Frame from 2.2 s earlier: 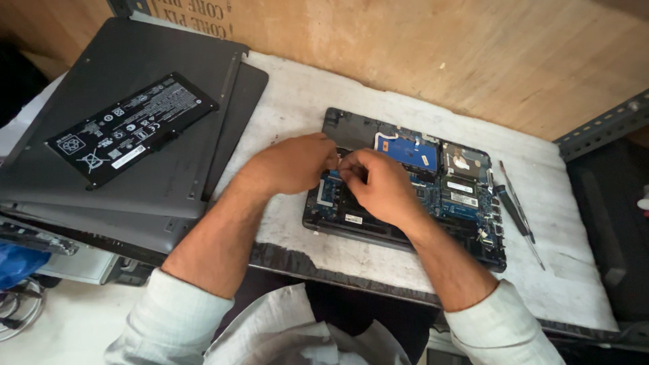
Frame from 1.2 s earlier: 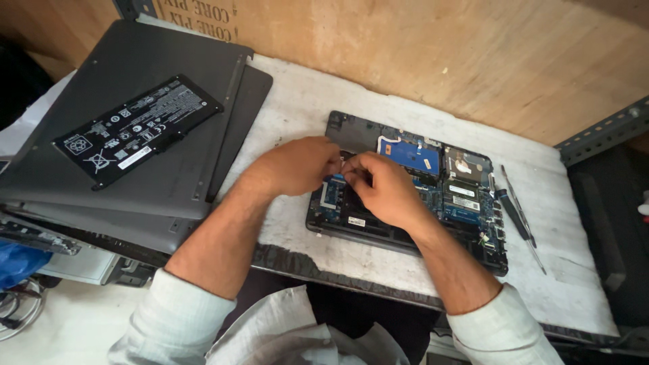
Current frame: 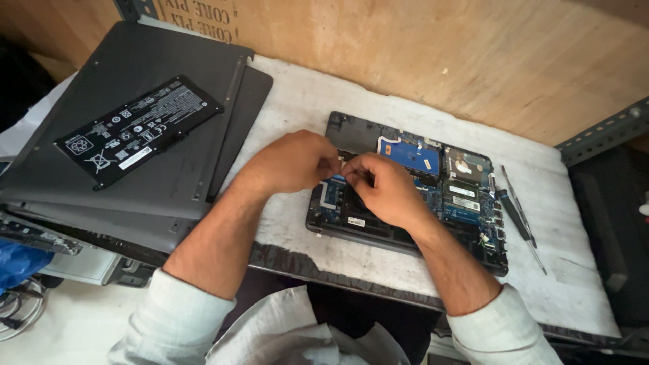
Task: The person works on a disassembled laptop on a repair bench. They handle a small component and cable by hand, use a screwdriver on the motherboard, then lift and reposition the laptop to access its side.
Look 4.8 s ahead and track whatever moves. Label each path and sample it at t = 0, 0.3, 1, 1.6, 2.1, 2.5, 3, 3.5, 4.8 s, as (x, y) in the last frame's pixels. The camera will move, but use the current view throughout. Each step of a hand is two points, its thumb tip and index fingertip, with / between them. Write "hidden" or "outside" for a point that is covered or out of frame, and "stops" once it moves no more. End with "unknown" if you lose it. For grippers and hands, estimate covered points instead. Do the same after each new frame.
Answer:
black-handled screwdriver: (519, 222) (519, 222) (519, 222) (519, 222) (521, 224) (522, 225) (535, 219) (533, 212) hidden
left hand: (326, 174)/(331, 171) (331, 173)/(334, 173) (336, 184)/(333, 174) (333, 176)/(330, 160) (335, 137)/(324, 139) (330, 135)/(322, 135) (319, 124)/(314, 122) (299, 89)/(300, 95) (332, 98)/(324, 88)
right hand: (350, 178)/(347, 173) (351, 180)/(347, 175) (344, 180)/(347, 173) (357, 193)/(345, 185) (502, 130)/(492, 118) (503, 195)/(502, 187) (509, 194)/(525, 183) (511, 180)/(528, 163) (478, 141)/(483, 155)

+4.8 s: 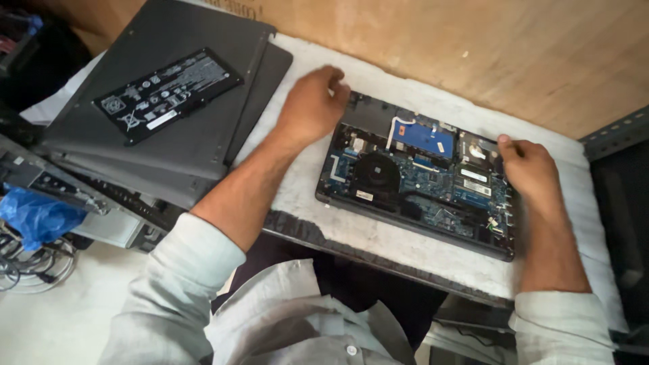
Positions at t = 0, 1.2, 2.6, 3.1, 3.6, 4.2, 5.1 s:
opened laptop with exposed motherboard: (421, 174) (422, 166) (456, 142) (462, 138) (463, 142) (467, 161) (458, 148)
left hand: (351, 81)/(344, 70) (370, 76)/(348, 80) (400, 59)/(388, 48) (385, 66)/(373, 44) (387, 73)/(372, 48) (407, 83)/(387, 74) (355, 60)/(363, 54)
right hand: (498, 133)/(502, 149) (537, 117)/(514, 140) outside outside/(639, 139) outside/(594, 117) outside/(593, 133) outside

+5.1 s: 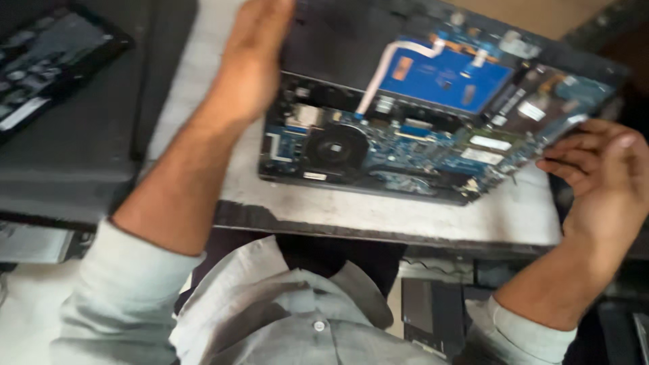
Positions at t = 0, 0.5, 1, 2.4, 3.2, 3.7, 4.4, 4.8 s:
opened laptop with exposed motherboard: (411, 106) (375, 100) (343, 94) (353, 95) (351, 96) (353, 97) (357, 96) (358, 95)
black charger cable: hidden hidden (468, 269) (535, 273) (549, 252) (550, 258) (497, 266) (492, 261)
right hand: (627, 132)/(591, 126) (472, 312)/(467, 308) (392, 257)/(388, 240) (416, 295)/(429, 277) (466, 200)/(477, 195) (462, 201)/(470, 200) (469, 198)/(464, 195) (468, 205)/(462, 202)

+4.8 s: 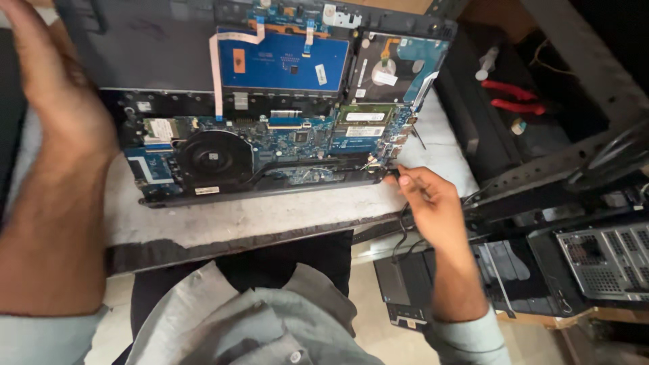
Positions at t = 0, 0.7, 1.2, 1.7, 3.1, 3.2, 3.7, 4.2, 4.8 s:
opened laptop with exposed motherboard: (264, 99) (289, 97) (315, 81) (325, 72) (356, 88) (356, 88) (331, 92) (327, 85) (327, 86)
black charger cable: (404, 227) (388, 183) stops
left hand: (7, 30)/(113, 29) (67, 145)/(150, 117) (92, 184)/(167, 109) (134, 212)/(198, 126) (279, 232)/(277, 191) (282, 230)/(277, 194) (278, 215)/(275, 213) (271, 213)/(265, 202) (273, 215)/(256, 205)
right hand: (403, 177)/(397, 176) (420, 138)/(411, 132) (431, 118)/(422, 108) (425, 83)/(415, 75) (429, 58)/(419, 51) (430, 59)/(421, 52) (463, 80)/(469, 68) (378, 183)/(377, 177) (370, 185)/(369, 179)

